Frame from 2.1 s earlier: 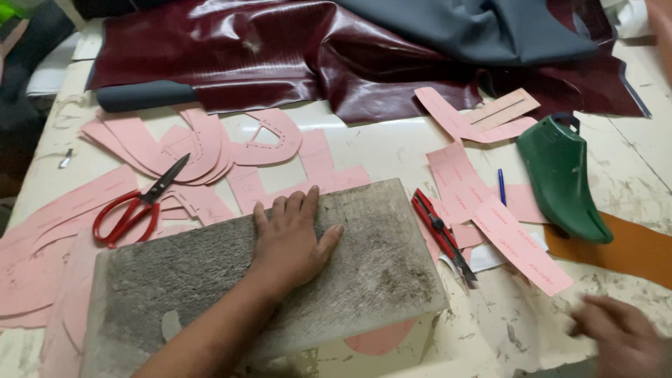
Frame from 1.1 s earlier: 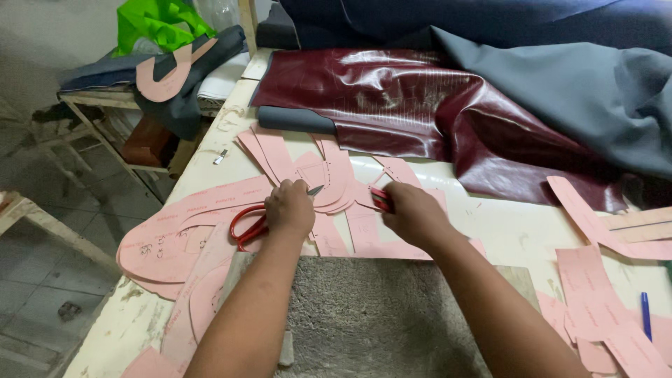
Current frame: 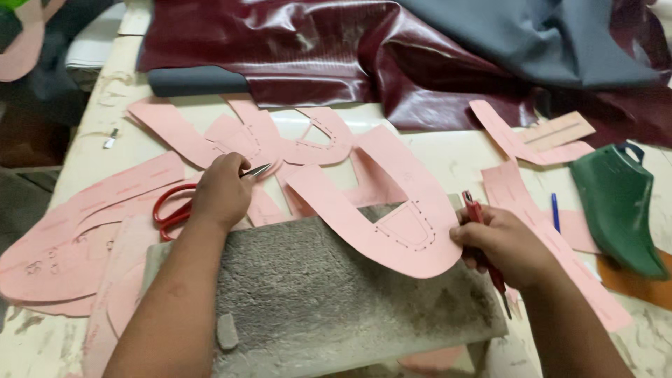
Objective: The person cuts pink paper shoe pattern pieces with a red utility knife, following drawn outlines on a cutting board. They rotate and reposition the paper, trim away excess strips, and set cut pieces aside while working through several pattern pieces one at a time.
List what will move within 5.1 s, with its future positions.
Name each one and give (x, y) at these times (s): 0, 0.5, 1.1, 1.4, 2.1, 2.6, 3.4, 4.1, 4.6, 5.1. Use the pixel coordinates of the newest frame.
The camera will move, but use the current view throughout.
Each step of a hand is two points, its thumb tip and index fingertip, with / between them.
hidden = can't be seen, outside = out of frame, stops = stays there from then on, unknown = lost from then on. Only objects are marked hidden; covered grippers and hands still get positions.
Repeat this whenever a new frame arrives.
red utility knife: (485, 247) (529, 260) (554, 298) (545, 297) (551, 325) (525, 317) (520, 306) (510, 299) (508, 301) (486, 303)
pink U-shaped pattern marked 38: (397, 226) (413, 260) (409, 243) (404, 249) (415, 246) (416, 243) (420, 239) (418, 234) stops
left hand: (254, 175)/(246, 166) (320, 202)/(306, 188) (421, 323)/(414, 258) (406, 332)/(404, 264) (422, 326)/(421, 269) (424, 313)/(421, 260) (418, 322)/(426, 259) (414, 320)/(422, 258) stops
right hand: (454, 232)/(450, 236) (503, 267)/(508, 249) (493, 291)/(509, 268) (483, 286)/(519, 252) (495, 279)/(496, 262) (469, 277)/(469, 260) (463, 266)/(463, 250) (456, 261)/(455, 248) (455, 262)/(455, 249) (445, 262)/(450, 247)

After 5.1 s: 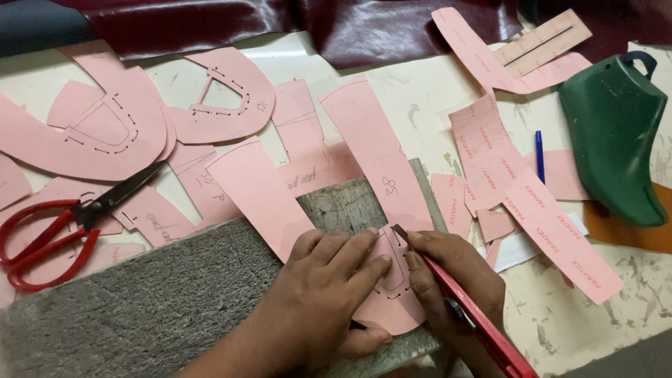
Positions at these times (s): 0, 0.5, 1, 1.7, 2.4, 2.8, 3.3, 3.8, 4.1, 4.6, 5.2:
red utility knife: (470, 310) (500, 301) (518, 198) (490, 176) (584, 150) (537, 256) (561, 290) (480, 286) (474, 289) (465, 287) (455, 302)
pink U-shaped pattern marked 38: (371, 229) (371, 232) (368, 228) (347, 189) (334, 226) (345, 229) (333, 215) (340, 224) stops
long pink paper offcut with red print: (514, 189) (514, 189) (499, 161) (475, 267) (321, 177) stops
left hand: (379, 343)/(382, 257) (382, 346)/(380, 259) (380, 336)/(364, 272) (371, 322)/(346, 240) (341, 342)/(347, 267) (364, 347)/(365, 267) (349, 329)/(348, 241) (339, 336)/(349, 258) stops
right hand: (414, 259)/(419, 236) (435, 254)/(431, 237) (522, 210)/(549, 188) (471, 221)/(467, 216) (518, 154)/(491, 159) (487, 228)/(463, 193) (569, 280)/(509, 224) (414, 243)/(414, 217) (402, 246)/(406, 220) (398, 241)/(401, 219) (391, 250)/(394, 229)

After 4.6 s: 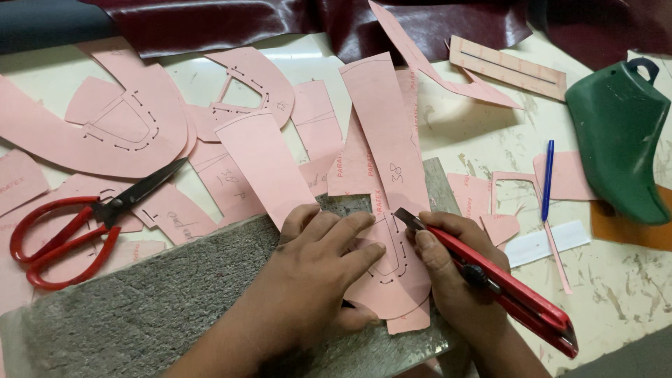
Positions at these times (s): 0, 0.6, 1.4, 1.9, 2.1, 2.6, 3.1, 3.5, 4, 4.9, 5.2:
red utility knife: (491, 279) (484, 293) (460, 297) stops
right hand: (426, 237)/(426, 217) (420, 246)/(420, 225) (411, 246)/(416, 229) (411, 247)/(416, 232) (411, 246)/(417, 233) (410, 246)/(418, 235) (416, 246)/(420, 236) (417, 249)/(422, 237) stops

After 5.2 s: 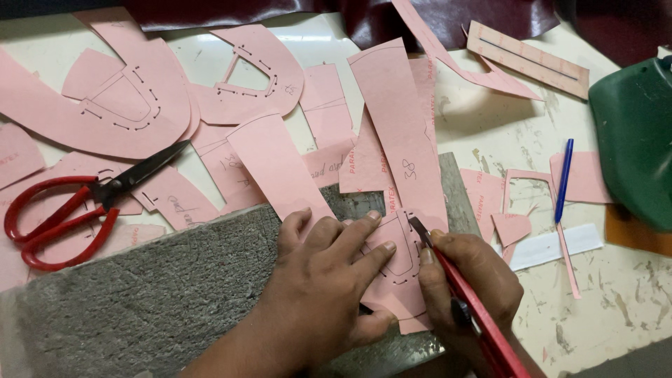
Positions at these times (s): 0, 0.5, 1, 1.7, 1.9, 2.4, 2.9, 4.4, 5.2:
red utility knife: (472, 305) (503, 301) (474, 307) (469, 307) (468, 308) (465, 307) (464, 309) (501, 288) (475, 303)
left hand: (386, 322)/(384, 245) (397, 330)/(384, 229) (395, 327)/(385, 238) (393, 327)/(382, 239) (391, 326)/(381, 240) (392, 329)/(380, 240) (394, 328)/(381, 240) (409, 337)/(387, 245) (403, 335)/(382, 245)
right hand: (431, 249)/(437, 237) (434, 249)/(433, 228) (423, 253)/(431, 236) (425, 253)/(431, 239) (424, 255)/(430, 240) (425, 254)/(431, 239) (425, 256)/(429, 243) (431, 240)/(436, 219) (418, 245)/(427, 230)

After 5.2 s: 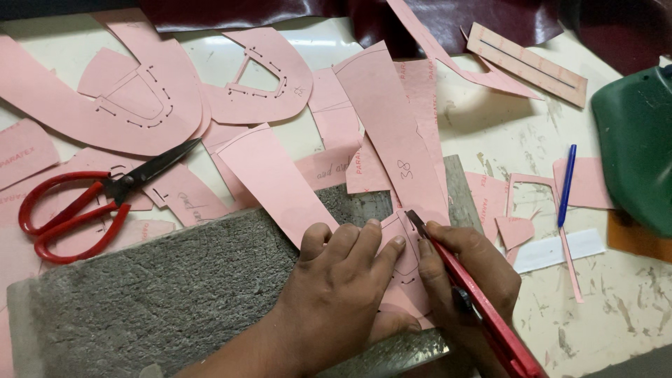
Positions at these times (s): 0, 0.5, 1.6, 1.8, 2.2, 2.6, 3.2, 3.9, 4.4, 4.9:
red utility knife: (479, 300) (476, 299) (480, 301) (480, 302) (480, 304) (480, 305) (486, 308) (507, 300) (509, 302) (504, 309)
left hand: (408, 331)/(389, 244) (410, 331)/(389, 242) (409, 329)/(390, 241) (409, 329)/(390, 242) (409, 330)/(389, 242) (404, 328)/(391, 243) (407, 329)/(389, 243) (411, 324)/(397, 238) stops
right hand: (424, 244)/(433, 229) (425, 245)/(435, 234) (431, 246)/(440, 233) (433, 248)/(442, 235) (434, 249)/(441, 236) (435, 252)/(441, 239) (438, 254)/(445, 240) (443, 253)/(450, 234) stops

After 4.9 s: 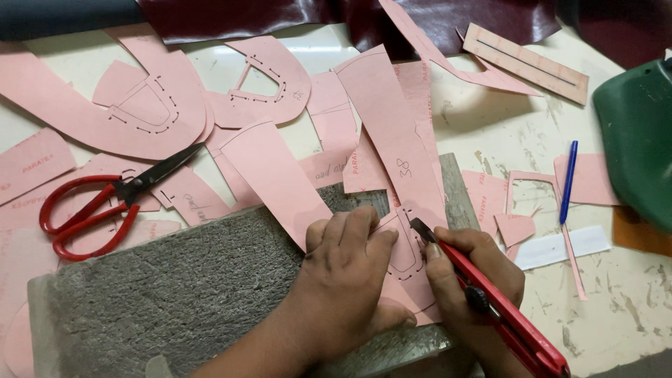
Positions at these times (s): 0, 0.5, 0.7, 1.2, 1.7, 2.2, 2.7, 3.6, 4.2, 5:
red utility knife: (496, 302) (496, 309) (497, 307) (491, 310) (496, 312) (487, 314) (492, 313) (532, 308) (520, 304) (648, 315)
pink U-shaped pattern marked 38: (382, 215) (381, 221) (379, 219) (382, 220) (383, 220) (385, 219) (385, 219) (403, 224) (400, 223) (442, 198)
left hand: (404, 321)/(390, 232) (404, 279)/(383, 213) (394, 243)/(383, 234) (394, 227)/(384, 233) (393, 232)/(384, 230) (391, 241)/(388, 232) (393, 241)/(388, 230) (408, 251)/(405, 250) (416, 339)/(407, 241) (447, 312)/(463, 244)
right hand: (435, 250)/(445, 232) (432, 258)/(439, 240) (431, 260)/(436, 241) (428, 257)/(434, 240) (430, 262)/(432, 246) (433, 264)/(444, 244) (429, 260)/(430, 244) (467, 255)/(477, 232) (454, 252)/(458, 234) (639, 270)/(606, 239)

